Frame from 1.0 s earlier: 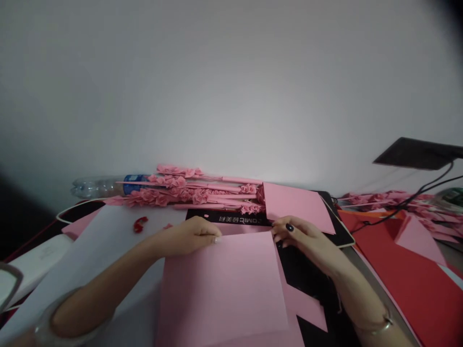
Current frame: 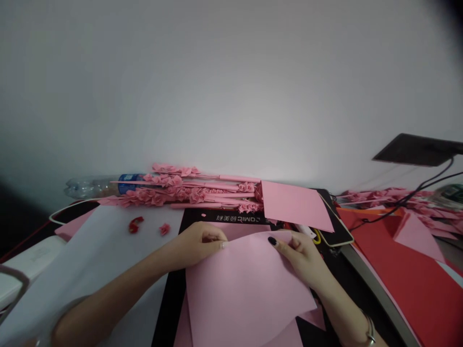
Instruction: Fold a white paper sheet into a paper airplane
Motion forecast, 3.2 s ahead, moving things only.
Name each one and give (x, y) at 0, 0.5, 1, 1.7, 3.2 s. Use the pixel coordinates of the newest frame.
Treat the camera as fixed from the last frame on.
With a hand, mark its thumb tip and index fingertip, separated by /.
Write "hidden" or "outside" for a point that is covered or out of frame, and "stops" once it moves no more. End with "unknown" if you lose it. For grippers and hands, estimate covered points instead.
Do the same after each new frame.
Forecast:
folded pink and white paper: (245, 289) (253, 287) (255, 284) (253, 273) (222, 247)
left hand: (225, 246)/(221, 258) (223, 247)/(218, 257) (231, 241)/(221, 257) (218, 225)/(224, 219) (201, 210)/(209, 233)
right hand: (271, 240)/(275, 253) (280, 235)/(287, 249) (280, 234)/(284, 247) (280, 229)/(272, 230) (251, 215)/(264, 227)

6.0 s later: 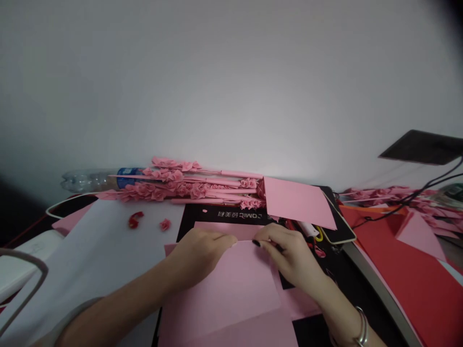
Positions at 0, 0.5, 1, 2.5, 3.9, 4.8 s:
folded pink and white paper: (224, 287) (228, 280) (234, 288) (263, 261) (248, 242) (247, 229)
right hand: (262, 240)/(256, 248) (267, 248)/(260, 231) (273, 247)/(262, 246) (289, 221)/(281, 217) (291, 222)/(287, 204) (296, 228)/(294, 236)

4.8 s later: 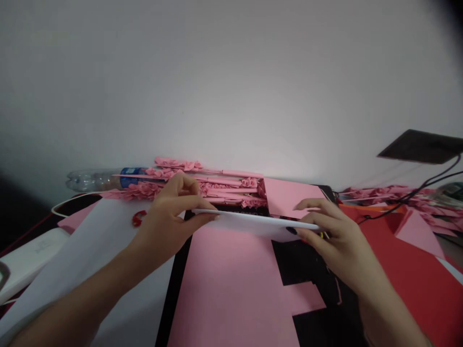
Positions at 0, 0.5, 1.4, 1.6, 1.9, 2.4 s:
folded pink and white paper: (250, 226) (231, 292) (226, 279) stops
left hand: (216, 209)/(218, 212) (220, 242)/(201, 248) (222, 233)/(209, 250) (222, 233)/(207, 249) (221, 234)/(203, 235) (222, 232)/(213, 249)
right hand: (296, 225)/(295, 232) (269, 245)/(275, 256) (241, 230)/(243, 243) (248, 231)/(251, 243) (269, 230)/(271, 241) (238, 233)/(239, 241)

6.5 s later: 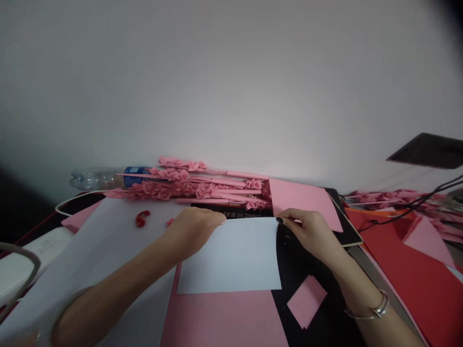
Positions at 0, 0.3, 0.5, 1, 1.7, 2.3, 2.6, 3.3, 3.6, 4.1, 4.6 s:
folded pink and white paper: (230, 256) (224, 232) (220, 215) (222, 208) (222, 202) (224, 186) (227, 182) (237, 265) (236, 272) (262, 258) (272, 247)
large flat pink paper sheet: (224, 313) (224, 313) (224, 313) (223, 282) (221, 282) (233, 273) (232, 272) (249, 323) stops
right hand: (285, 217)/(278, 220) (287, 227)/(284, 229) (268, 255)/(271, 253) (255, 248)/(261, 245) (246, 243)/(250, 222) (271, 224)/(271, 230) (270, 218)/(270, 225) (275, 221)/(262, 226) (265, 232)/(262, 239) (291, 226)/(290, 235) (303, 218)/(297, 215)

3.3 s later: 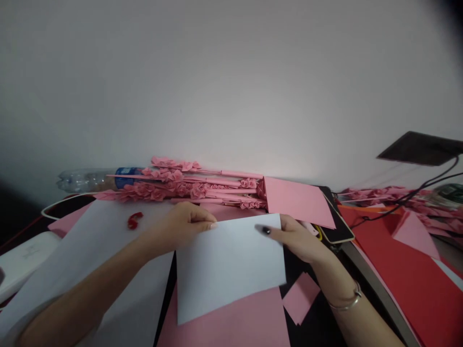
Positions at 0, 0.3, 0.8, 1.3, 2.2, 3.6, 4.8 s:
folded pink and white paper: (230, 264) (229, 272) (255, 256) (266, 245) (252, 262) (243, 238) (233, 233)
left hand: (215, 223)/(208, 236) (222, 224)/(213, 243) (219, 220)/(214, 236) (209, 211)/(214, 201) (209, 224)/(217, 209) (214, 222)/(207, 198) (209, 220)/(209, 220)
right hand: (268, 220)/(256, 225) (259, 230)/(256, 238) (284, 224)/(284, 233) (296, 216)/(291, 213) (273, 228)/(268, 223) (279, 219)/(276, 227) (272, 238)/(278, 216)

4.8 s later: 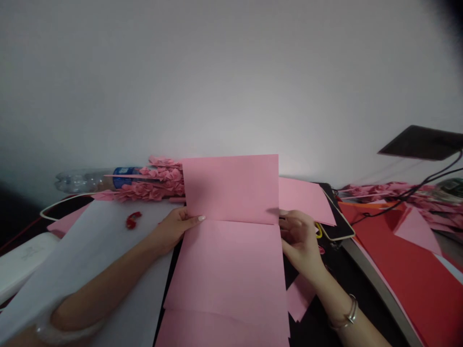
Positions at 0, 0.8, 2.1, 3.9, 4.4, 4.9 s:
folded pink and white paper: (231, 231) (235, 247) (250, 214) (226, 269) stops
left hand: (207, 219)/(208, 218) (199, 206)/(207, 208) (212, 218)/(216, 197) unknown
right hand: (271, 236)/(276, 214) (269, 224)/(279, 231) (292, 229)/(289, 201) (248, 232)/(244, 242) (288, 219)/(281, 223) (267, 232)/(261, 235)

